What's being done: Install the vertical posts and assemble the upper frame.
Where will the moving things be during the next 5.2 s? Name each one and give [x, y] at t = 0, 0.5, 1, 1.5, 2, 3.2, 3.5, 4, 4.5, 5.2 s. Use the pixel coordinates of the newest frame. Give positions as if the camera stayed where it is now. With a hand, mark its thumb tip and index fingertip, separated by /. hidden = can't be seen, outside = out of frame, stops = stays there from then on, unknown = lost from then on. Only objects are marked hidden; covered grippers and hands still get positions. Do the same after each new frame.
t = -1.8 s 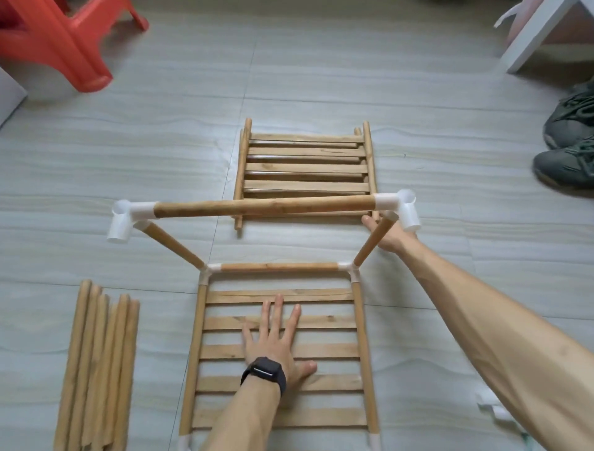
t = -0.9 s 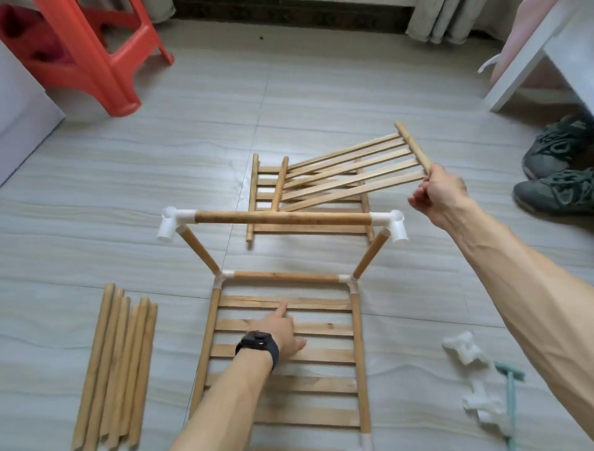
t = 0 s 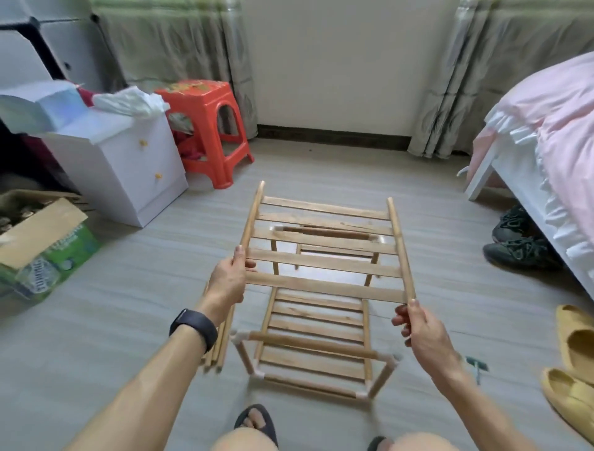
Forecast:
slatted wooden shelf panel: [327, 246] [322, 269] [319, 271] [321, 272] [312, 279] [318, 284] [317, 279] [317, 287] [317, 289] [325, 294]
wooden rack frame with white connectors: [316, 325] [316, 325] [316, 325] [316, 325] [313, 334] [316, 337] [312, 332] [297, 326] [300, 326] [315, 319]
left hand: [239, 243]/[254, 266] [244, 275]/[257, 288] [242, 276]/[256, 286] [248, 278]/[255, 294] [241, 302]/[250, 323] [259, 315]/[248, 316] [256, 302]/[233, 292] [385, 378]/[349, 377] [373, 379]/[358, 389] [369, 380]/[355, 384]
right hand: [413, 299]/[394, 313] [397, 327]/[384, 332] [390, 323]/[381, 325] [387, 325]/[375, 330] [392, 328]/[380, 345] [400, 318]/[392, 326] [392, 321]/[382, 326] [367, 336]/[362, 342] [367, 346]/[367, 354] [370, 353]/[372, 359]

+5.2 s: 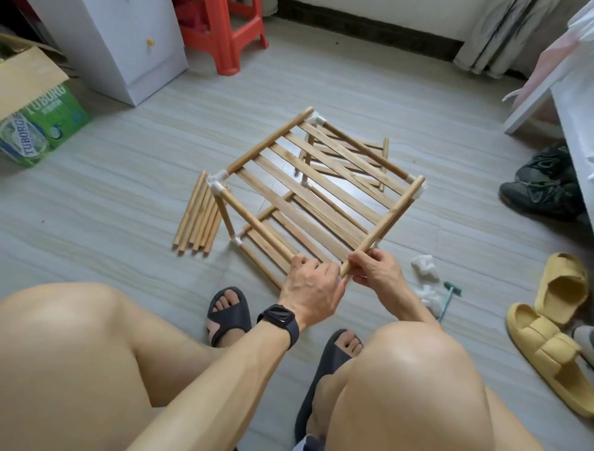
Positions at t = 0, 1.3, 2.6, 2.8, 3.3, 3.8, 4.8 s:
slatted wooden shelf panel: [316, 191] [341, 176] [340, 189] [339, 192] [339, 190] [330, 194] [355, 193]
wooden rack frame with white connectors: [306, 228] [322, 224] [328, 220] [328, 221] [329, 220] [320, 226] [339, 226]
left hand: [343, 277]/[328, 279] [266, 228]/[281, 201] [291, 168]/[291, 155] [264, 168]/[264, 147] [266, 173]/[266, 171] [262, 211]/[248, 206] [294, 244]/[282, 238]
right hand: [350, 254]/[351, 259] [362, 271]/[371, 232] [417, 220]/[442, 195] [358, 250]/[390, 238] [373, 244]/[388, 228] [359, 252]/[370, 252] [319, 249]/[324, 249]

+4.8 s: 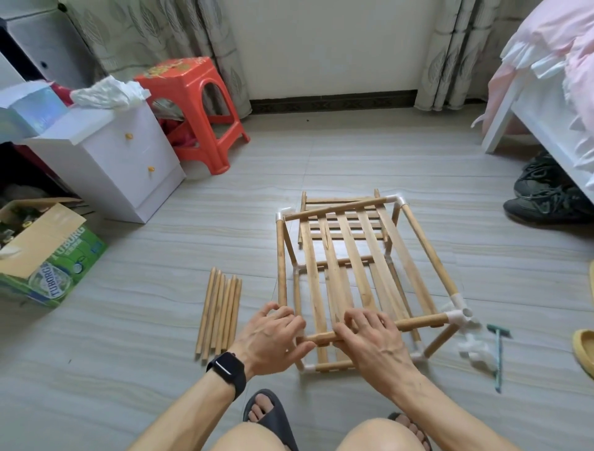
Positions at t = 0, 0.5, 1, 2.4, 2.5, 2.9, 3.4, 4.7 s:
slatted wooden shelf panel: [357, 270] [383, 267] [347, 260] stops
wooden rack frame with white connectors: [353, 305] [370, 304] [343, 304] [339, 309] stops
left hand: [312, 339]/[298, 334] [335, 301]/[322, 294] [305, 292]/[295, 267] [271, 306]/[284, 317] [271, 305]/[285, 317] [263, 295]/[280, 313] [271, 299]/[262, 316] [262, 295]/[275, 316]
right hand: [339, 338]/[343, 335] [428, 338]/[421, 321] [414, 328]/[412, 333] [424, 307]/[429, 333] [426, 308]/[431, 335] [430, 310]/[427, 326] [432, 306]/[427, 322] [433, 306]/[421, 324]

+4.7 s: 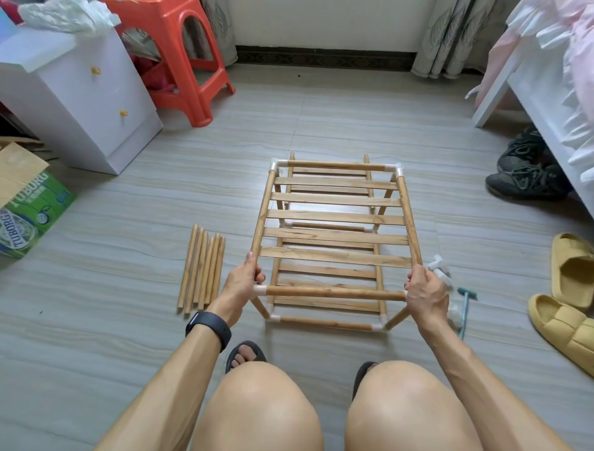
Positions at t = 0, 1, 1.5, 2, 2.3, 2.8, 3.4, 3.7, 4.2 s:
left hand: [251, 250]/[263, 271] [250, 258]/[265, 267] [262, 242]/[262, 263] [263, 242]/[262, 254] [262, 240]/[258, 248] [310, 287]/[295, 246] [282, 265]/[287, 248] [284, 284]/[290, 243] [271, 269]/[284, 247]
right hand: [418, 266]/[404, 282] [417, 256]/[404, 270] [411, 256]/[408, 261] [403, 239]/[403, 262] [404, 247]/[402, 260] [361, 294]/[382, 248] [392, 276]/[386, 255] [378, 297]/[383, 264] [379, 277]/[376, 258]

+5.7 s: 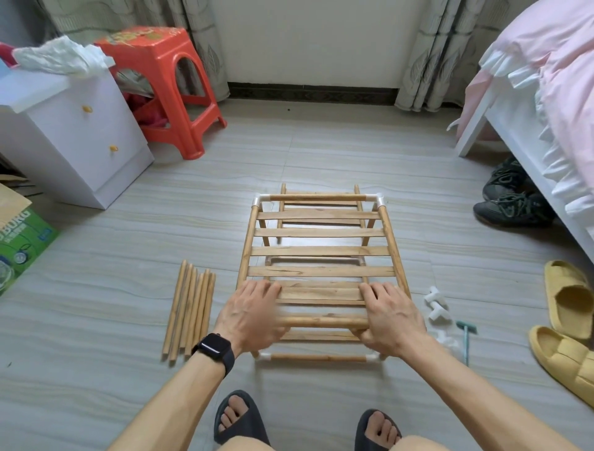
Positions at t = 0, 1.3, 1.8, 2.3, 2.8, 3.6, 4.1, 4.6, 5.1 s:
slatted wooden shelf panel: [321, 253] [323, 264] [321, 267] [323, 275] stops
round wooden rod: [209, 311] [209, 311] [209, 311] [209, 311] [207, 300] [215, 304] [207, 239] [302, 185] [269, 174]
left hand: [286, 327]/[276, 293] [269, 223]/[277, 200] [278, 216]/[265, 191] [247, 253]/[240, 235] [200, 319]/[195, 316] [207, 327]/[210, 331] [209, 253]/[208, 249] [274, 250]/[258, 226] [280, 256]/[262, 230]
right hand: [349, 322]/[363, 298] [365, 225]/[362, 205] [344, 229]/[361, 193] [282, 246]/[289, 219] [232, 254]/[234, 230] [233, 255]/[234, 234] [226, 258]/[236, 240] [288, 175]/[289, 197] [253, 171]/[260, 184]

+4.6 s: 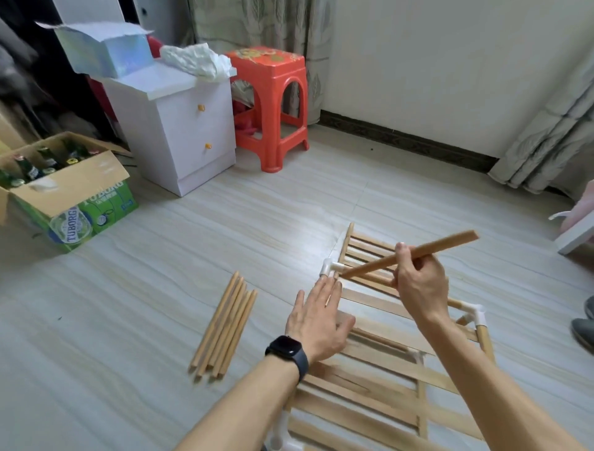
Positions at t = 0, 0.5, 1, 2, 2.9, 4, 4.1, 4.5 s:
round wooden rod: [409, 255] [372, 230] [369, 219] [341, 222] [352, 212] stops
round wooden rod: [238, 334] [238, 334] [238, 334] [238, 334] [238, 334] [251, 300] [256, 281] [416, 293]
left hand: [352, 313]/[338, 276] [354, 320]/[339, 282] [353, 320]/[339, 282] [350, 326]/[336, 289] [271, 329]/[259, 322] [244, 343]/[242, 343] [250, 329]/[249, 324] [349, 313]/[350, 306]
right hand: [401, 241]/[392, 264] [359, 224]/[360, 237] [358, 211]/[362, 227] [330, 216]/[340, 226] [347, 322]/[357, 292] [346, 321]/[355, 297] [345, 322]/[355, 297] [401, 311]/[396, 299]

